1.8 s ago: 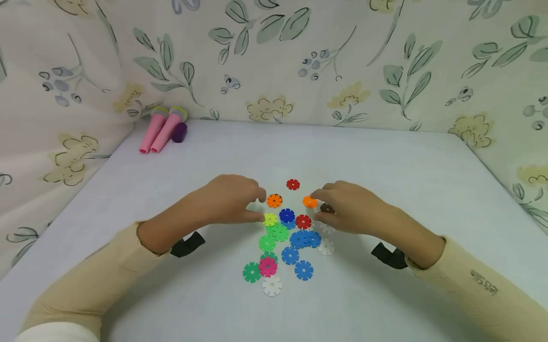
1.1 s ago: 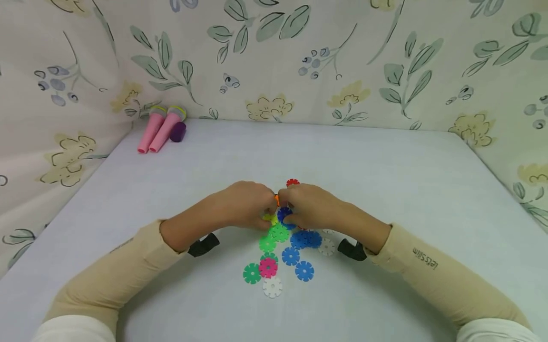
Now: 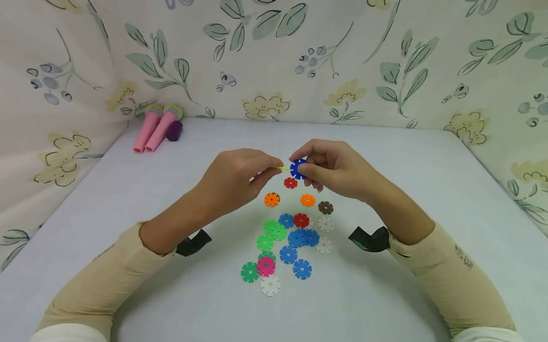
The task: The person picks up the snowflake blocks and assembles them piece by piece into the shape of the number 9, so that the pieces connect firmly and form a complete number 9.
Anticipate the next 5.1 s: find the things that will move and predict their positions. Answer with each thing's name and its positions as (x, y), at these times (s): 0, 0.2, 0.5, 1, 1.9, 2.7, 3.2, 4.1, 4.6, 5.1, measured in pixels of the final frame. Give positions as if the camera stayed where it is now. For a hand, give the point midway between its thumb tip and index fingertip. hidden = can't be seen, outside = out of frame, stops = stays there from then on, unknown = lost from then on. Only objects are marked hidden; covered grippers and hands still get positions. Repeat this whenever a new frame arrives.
yellow snowflake block: (283, 169) (284, 170) (289, 176) (279, 168) (267, 161) (273, 156) (279, 161) (283, 188) (274, 183) (269, 178)
navy blue snowflake block: (299, 169) (299, 168) (298, 173) (289, 171) (279, 151) (289, 153) (293, 158) (291, 170) (284, 169) (284, 183)
pink snowflake block: (265, 266) (265, 266) (265, 266) (265, 266) (265, 255) (309, 161) (310, 168) (305, 168) (298, 168) (300, 185)
left hand: (279, 171) (280, 173) (281, 179) (274, 168) (263, 165) (281, 161) (287, 163) (291, 171) (286, 165) (290, 187)
right hand: (296, 166) (297, 167) (296, 172) (284, 176) (265, 261) (308, 174) (308, 179) (306, 175) (309, 184) (304, 203)

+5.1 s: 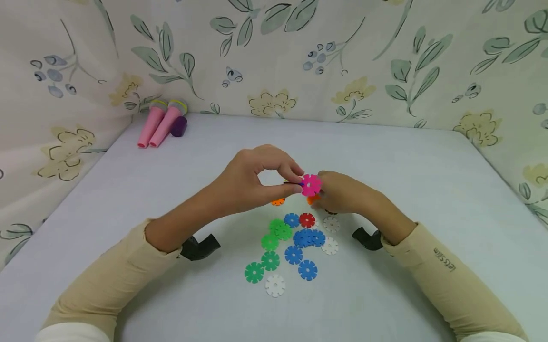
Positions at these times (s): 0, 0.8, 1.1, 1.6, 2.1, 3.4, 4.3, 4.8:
yellow snowflake block: (277, 178) (268, 170) hidden hidden hidden (264, 195) (290, 209) (290, 216)
navy blue snowflake block: (294, 183) (284, 168) (282, 166) (285, 173) (294, 182) (266, 181) (281, 194) (283, 199)
pink snowflake block: (311, 185) (304, 168) (304, 169) (306, 182) (309, 191) (278, 173) (284, 179) (287, 187)
orange snowflake block: (313, 199) (333, 170) (329, 171) (326, 183) (324, 189) (293, 163) (292, 162) (298, 170)
orange snowflake block: (277, 201) (277, 201) (277, 201) (277, 201) hidden (291, 182) (307, 155) (308, 164)
left hand: (299, 187) (299, 169) (299, 171) (302, 183) (307, 193) (286, 161) (284, 165) (288, 173)
right hand: (311, 203) (328, 184) (325, 188) (328, 196) (326, 202) (286, 189) (308, 159) (315, 165)

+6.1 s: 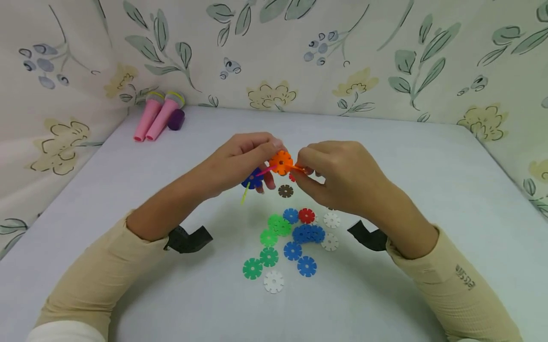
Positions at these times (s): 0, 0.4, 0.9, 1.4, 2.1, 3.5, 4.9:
yellow snowflake block: (245, 194) (242, 198) hidden hidden hidden hidden (288, 191)
navy blue snowflake block: (252, 179) (249, 185) hidden hidden hidden hidden (277, 185)
pink snowflake block: (265, 171) (260, 175) (259, 163) (259, 167) (261, 170) (262, 174) (273, 180)
orange snowflake block: (281, 162) (277, 168) (272, 157) (274, 162) (273, 163) (270, 168) (273, 171)
orange snowflake block: (297, 168) (292, 170) (287, 163) (290, 170) (290, 166) (283, 166) hidden
red snowflake block: (294, 177) (294, 177) (294, 177) (303, 186) (308, 186) (301, 159) (290, 153)
red snowflake block: (307, 216) (307, 216) (307, 216) (307, 216) (307, 216) (307, 216) (310, 153)
left hand: (282, 153) (287, 159) (289, 164) (290, 173) (292, 168) (293, 173) (287, 156)
right hand: (299, 176) (294, 176) (302, 177) (300, 194) (306, 190) (297, 177) (313, 156)

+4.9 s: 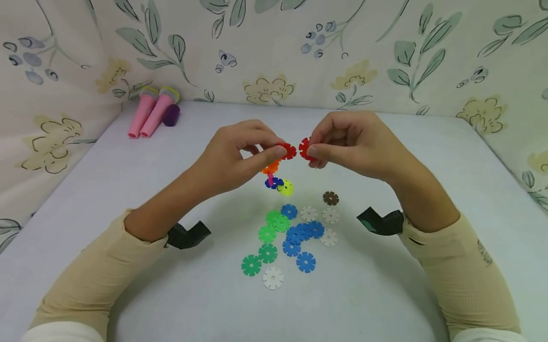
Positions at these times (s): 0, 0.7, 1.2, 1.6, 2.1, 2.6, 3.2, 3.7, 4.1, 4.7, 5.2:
yellow snowflake block: (286, 188) (283, 177) (271, 185) (268, 189) (266, 191) (264, 194) (262, 202) (298, 203) (302, 189) (299, 188) (305, 168)
navy blue snowflake block: (274, 182) hidden hidden (263, 182) (260, 185) (257, 188) (254, 196) (282, 200) (289, 186) (289, 185) (295, 168)
pink snowflake block: (271, 178) hidden hidden hidden hidden hidden hidden (274, 191) (278, 179) (280, 181) (285, 168)
red snowflake block: (287, 151) (291, 159) (283, 147) (274, 146) (281, 158) (271, 145) (268, 147) (261, 146) hidden hidden hidden
red snowflake block: (308, 149) (308, 160) (299, 151) (292, 149) (296, 158) (288, 144) (286, 148) (278, 138) hidden hidden hidden
brown snowflake block: (284, 187) (284, 187) (284, 187) (284, 187) (298, 191) (314, 143) (305, 149) (294, 131) (283, 135) (293, 148) (296, 149)
brown snowflake block: (330, 198) (330, 198) (330, 198) (330, 198) (330, 198) (330, 198) (330, 198) (330, 198) (329, 196) (321, 145) (308, 150)
left hand: (284, 153) (292, 163) (287, 147) (293, 149) (298, 160) (291, 147) (292, 152) (285, 137) (277, 135) (288, 149) (290, 154)
right hand: (311, 152) (307, 151) (302, 141) (287, 188) (292, 199) (318, 143) (308, 149) (314, 183) (329, 201) (318, 145) (307, 148)

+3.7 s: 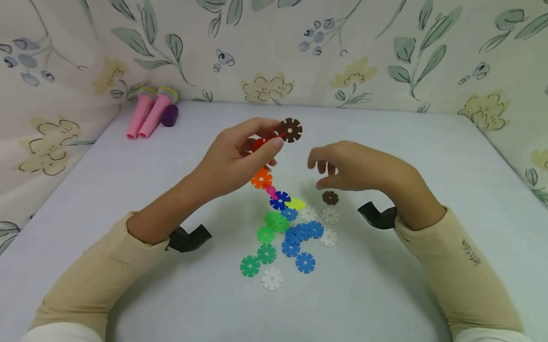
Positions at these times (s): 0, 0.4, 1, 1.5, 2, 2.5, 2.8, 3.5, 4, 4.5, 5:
yellow snowflake block: (295, 203) (300, 189) (297, 188) (303, 168) (299, 180) (291, 196) (282, 198) (276, 194) (277, 200) (285, 206) (287, 200)
navy blue snowflake block: (280, 200) (287, 186) (287, 185) (292, 168) (288, 179) (278, 192) (270, 192) (264, 189) (265, 195) (272, 204) (274, 201)
pink snowflake block: (271, 191) (276, 180) (278, 181) (282, 168) (279, 176) (268, 188) (262, 190) (259, 192) (257, 193) (262, 198) (262, 197)
orange snowflake block: (261, 178) (265, 170) (270, 175) (271, 173) (271, 171) hidden hidden hidden hidden hidden (249, 191)
red snowflake block: (276, 138) hidden hidden hidden hidden (254, 155) (252, 156) (249, 155) (252, 159) hidden hidden
brown snowflake block: (290, 130) (278, 135) (290, 148) (292, 149) (287, 147) (269, 142) (268, 146) (264, 147) (266, 148) (264, 152) hidden
brown snowflake block: (330, 198) (328, 196) (318, 144) (305, 150) (297, 151) (287, 145) (284, 153) (280, 153) (281, 151) (276, 154) (248, 144)
blue snowflake block: (304, 231) (304, 231) (304, 231) (304, 231) (304, 231) (304, 231) (306, 231) (309, 162) (303, 152) (293, 152) (272, 135)
left hand: (282, 137) (274, 135) (285, 148) (287, 153) (282, 148) (287, 147) (288, 157) (288, 158) (287, 156) (282, 158) (276, 139)
right hand: (313, 183) (328, 200) (316, 145) (304, 148) (296, 147) (299, 191) (298, 228) (307, 171) (304, 160) (295, 162) (307, 206)

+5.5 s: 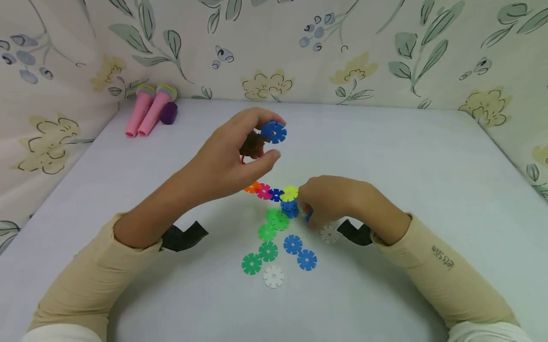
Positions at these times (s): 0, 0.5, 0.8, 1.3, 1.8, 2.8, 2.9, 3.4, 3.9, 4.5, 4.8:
yellow snowflake block: (289, 193) (296, 194) (301, 195) (301, 197) (307, 195) (269, 188) (269, 186) (276, 187) (278, 202) (285, 210) (286, 213)
navy blue snowflake block: (276, 195) (284, 195) (288, 196) (288, 196) (293, 194) (256, 191) (257, 189) (263, 189) (265, 203) (271, 210) (272, 214)
pink snowflake block: (264, 191) (272, 192) (276, 192) (276, 192) (281, 191) (242, 190) (243, 187) (250, 186) (251, 200) (259, 207) (259, 211)
orange snowflake block: (253, 187) (260, 187) (264, 188) (266, 187) (272, 188) (227, 185) (229, 183) (239, 184) (240, 196) (246, 201) (248, 208)
brown snowflake block: (253, 143) (263, 147) hidden hidden hidden hidden hidden hidden hidden (256, 162) hidden
blue snowflake block: (274, 132) (282, 139) (285, 138) (288, 144) (291, 145) (246, 122) (248, 124) (254, 133) (265, 143) (272, 149) (266, 152)
blue snowflake block: (309, 218) (315, 143) (307, 150) (309, 151) (305, 151) (265, 128) (267, 129) (274, 138) (284, 149) (288, 155) (284, 157)
blue snowflake block: (293, 244) (293, 244) (293, 244) (293, 244) (293, 244) (290, 244) (289, 244) (300, 157) (304, 152) (304, 156) (300, 158)
left hand: (279, 140) (287, 139) (290, 140) (294, 143) (295, 143) (268, 131) (269, 133) (276, 141) (285, 152) (290, 158) (281, 161)
right hand: (311, 226) (311, 144) (308, 147) (308, 146) (303, 148) (290, 249) (288, 249) (297, 173) (305, 163) (300, 165) (299, 169)

